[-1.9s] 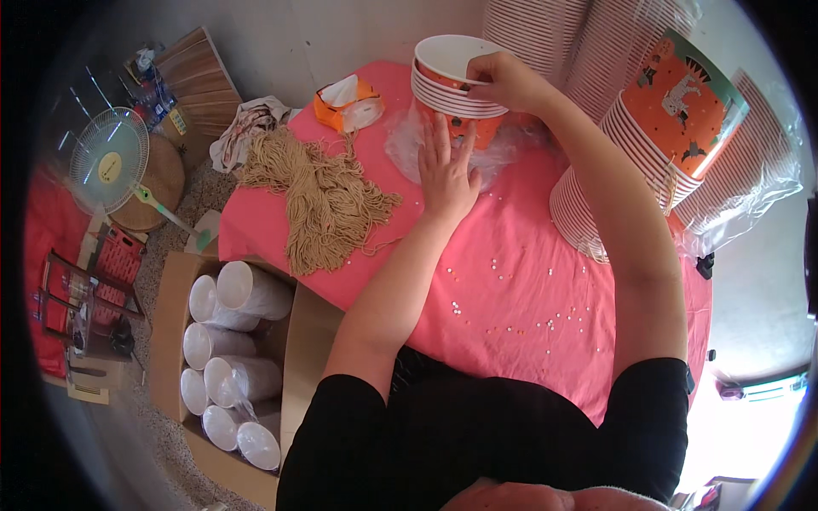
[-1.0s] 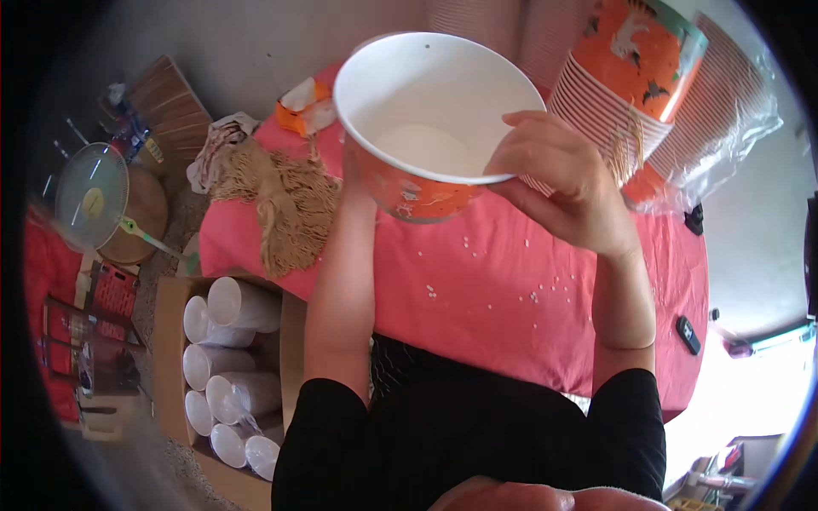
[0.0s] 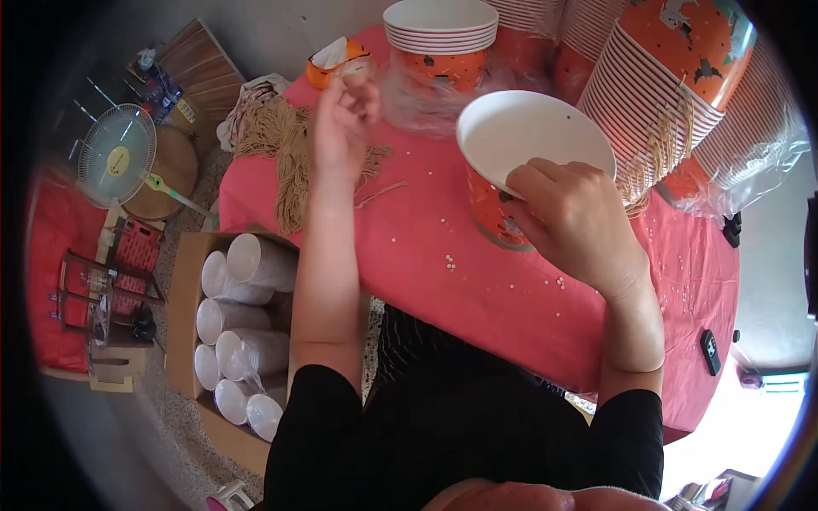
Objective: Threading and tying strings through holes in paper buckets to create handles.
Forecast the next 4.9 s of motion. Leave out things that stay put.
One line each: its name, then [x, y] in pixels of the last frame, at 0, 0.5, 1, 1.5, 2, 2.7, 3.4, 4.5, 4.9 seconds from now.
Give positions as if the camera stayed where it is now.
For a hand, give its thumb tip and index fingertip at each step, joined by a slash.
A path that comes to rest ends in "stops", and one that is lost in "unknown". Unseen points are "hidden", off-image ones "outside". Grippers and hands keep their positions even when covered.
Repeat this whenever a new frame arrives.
orange paper bucket: [530, 166] [538, 170] [539, 174] [547, 176] [547, 176] [547, 176] [547, 176] [546, 186] [554, 192]
piece of tan twine: [377, 194] [367, 198] [373, 197] [439, 247] [382, 227] [396, 249] [395, 235] stops
left hand: [334, 83]/[362, 85] [355, 188]/[353, 185] [364, 189]/[363, 190] [388, 216]/[397, 213] [298, 207]/[309, 202] [348, 216]/[341, 206] [466, 257]/[463, 252] [495, 220]/[486, 213] [494, 223]/[487, 219]
right hand: [523, 208]/[528, 195] [519, 234]/[534, 217] [524, 236]/[528, 210] [484, 275]/[495, 252] [491, 270]/[499, 262] [529, 249]/[530, 235] [550, 204]/[548, 190] [526, 238]/[513, 219] [517, 212]/[509, 208]

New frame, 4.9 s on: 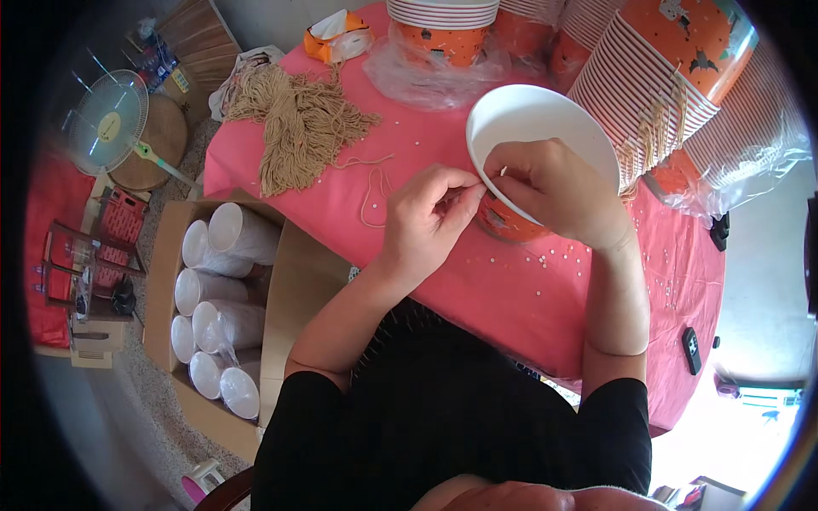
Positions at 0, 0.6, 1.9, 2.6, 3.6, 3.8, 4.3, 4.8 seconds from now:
piece of tan twine: [377, 202] [539, 157] [513, 180] [548, 175] [526, 223] [525, 233] [519, 232] [518, 232]
left hand: [477, 189]/[470, 185] [429, 201]/[430, 181] [474, 161]/[479, 154] [484, 156]/[486, 156] [473, 172]/[484, 167] [475, 175]/[484, 170] [479, 178]/[474, 169] [470, 178]/[467, 167]
right hand: [501, 179]/[493, 175] [762, 139]/[750, 121] [562, 202]/[559, 198] [551, 139]/[548, 120] [505, 169]/[514, 158] [497, 164]/[512, 155] [493, 162]/[498, 164] [483, 165]/[489, 184]

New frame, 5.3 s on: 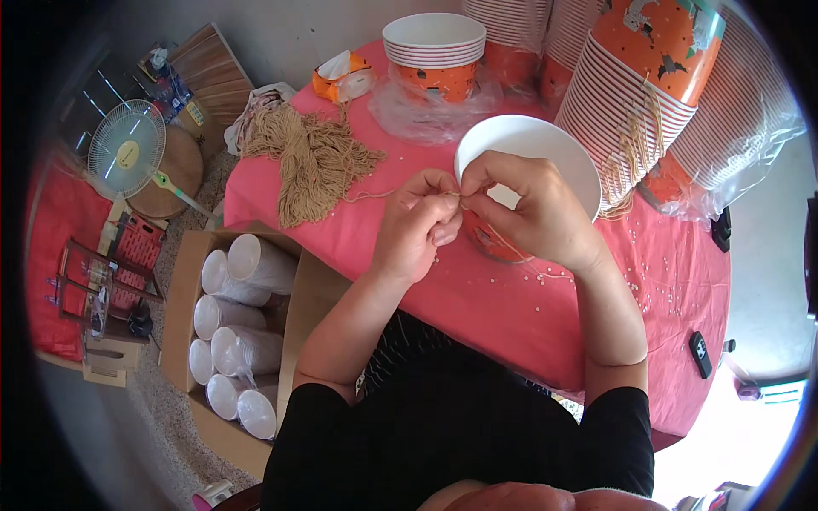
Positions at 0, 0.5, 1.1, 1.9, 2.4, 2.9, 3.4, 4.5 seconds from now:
orange paper bucket: [524, 185] [524, 185] [524, 185] [520, 186] [517, 186] [520, 187] [532, 174] [503, 173]
piece of tan twine: [509, 248] [507, 246] [510, 212] [484, 176] [485, 171] [532, 141] [569, 156] [553, 136]
left hand: [448, 197]/[450, 194] [447, 197]/[453, 190] [454, 204]/[465, 191] [468, 184]/[463, 174] [455, 189]/[451, 182] [449, 197]/[451, 185] [460, 181]/[458, 169] [432, 214]/[449, 207]
right hand: [473, 202]/[474, 189] [475, 197]/[473, 186] [504, 170]/[514, 162] [497, 197]/[492, 171] [510, 188]/[506, 165] [567, 143]/[570, 137] [603, 162]/[601, 130] [615, 108]/[607, 99]

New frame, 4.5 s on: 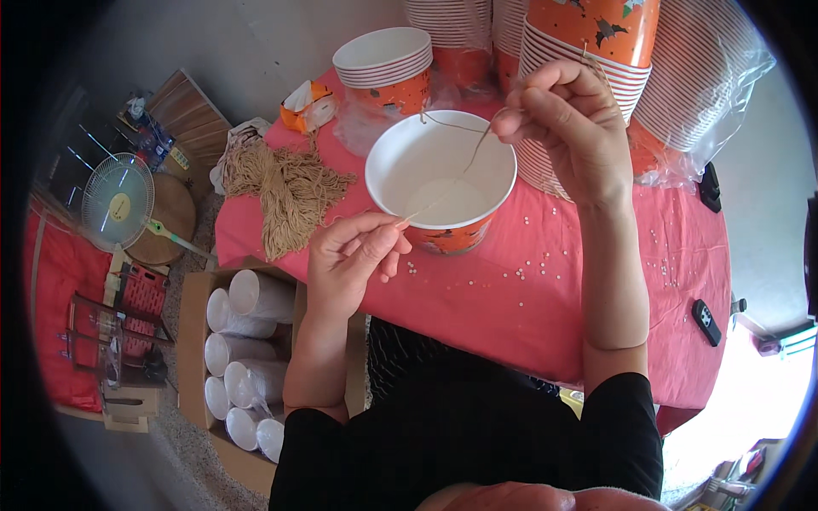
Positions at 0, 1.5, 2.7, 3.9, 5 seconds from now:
orange paper bucket: [441, 179] [437, 179] [441, 157] [457, 164] [449, 172]
piece of tan twine: [486, 132] [423, 161] [423, 157] [458, 157] [448, 200]
left hand: [388, 229]/[404, 220] [409, 212]/[407, 216] [424, 243]/[427, 229] [415, 232]/[418, 216] [365, 203]/[359, 195]
right hand: [542, 88]/[531, 80] [427, 220]/[422, 213] [475, 221]/[474, 214] [469, 254]/[459, 239] [465, 206]/[463, 200]

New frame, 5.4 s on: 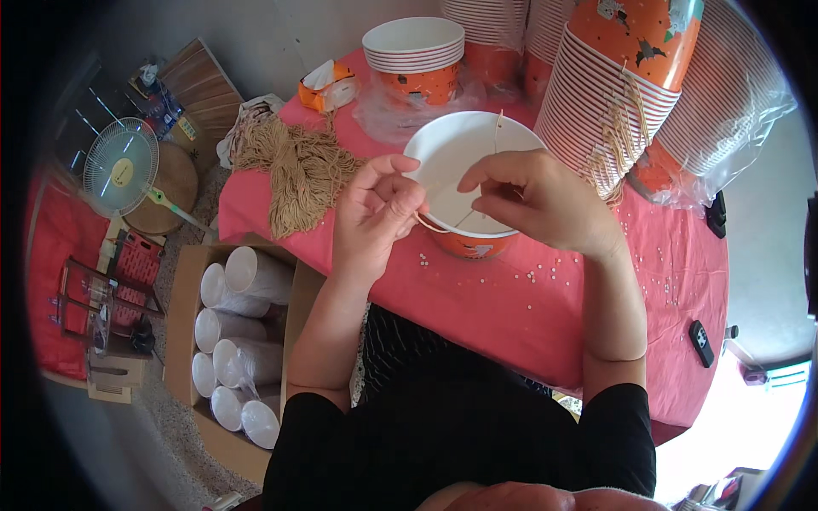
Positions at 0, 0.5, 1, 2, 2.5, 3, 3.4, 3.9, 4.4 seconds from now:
piece of tan twine: [470, 211] [457, 200] [459, 203] [471, 190] [453, 216] [446, 222] [445, 222] [446, 232] [434, 228]
left hand: [412, 189]/[409, 168] [439, 212]/[441, 198] [463, 228]/[459, 216] [440, 223]/[441, 212] [436, 228]/[436, 219] [432, 231]/[439, 224] [441, 234]/[436, 222] [434, 230]/[431, 221] [414, 228]/[416, 222]
right hand: [485, 206]/[470, 195] [475, 203]/[465, 194] [465, 211]/[453, 206] [491, 190]/[492, 186] [468, 216]/[471, 207] [456, 222]/[460, 212] [454, 224]/[457, 221] [447, 230]/[459, 236] [440, 224]/[437, 213]

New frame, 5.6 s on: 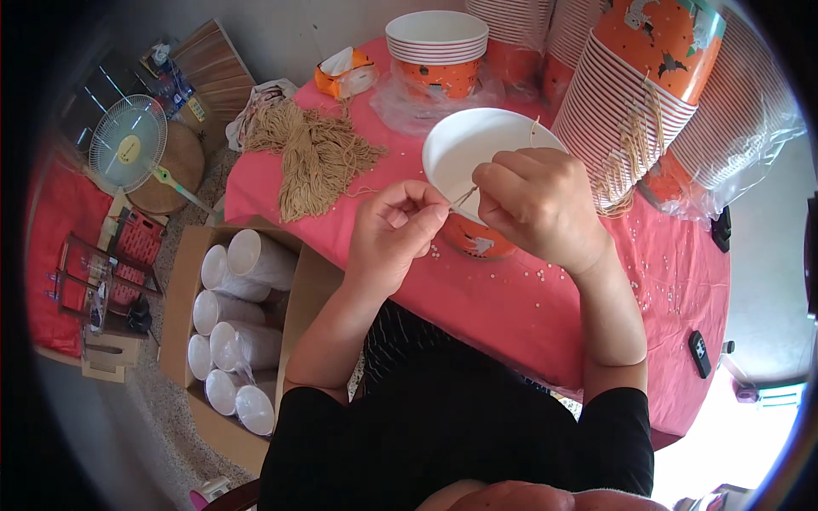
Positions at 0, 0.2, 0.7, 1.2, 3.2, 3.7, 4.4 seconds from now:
orange paper bucket: [493, 180] [495, 182] [493, 180] [492, 179] [699, 7] [701, 15] [661, 44]
piece of tan twine: [470, 193] [475, 190] [474, 190] [472, 189] [639, 34] [681, 41] [680, 91]
left hand: [439, 211]/[444, 205] [444, 218]/[444, 211] [463, 199]/[458, 190] [442, 205]/[438, 197] [443, 153]/[444, 146] [452, 164]/[451, 162] [451, 168]/[452, 163]

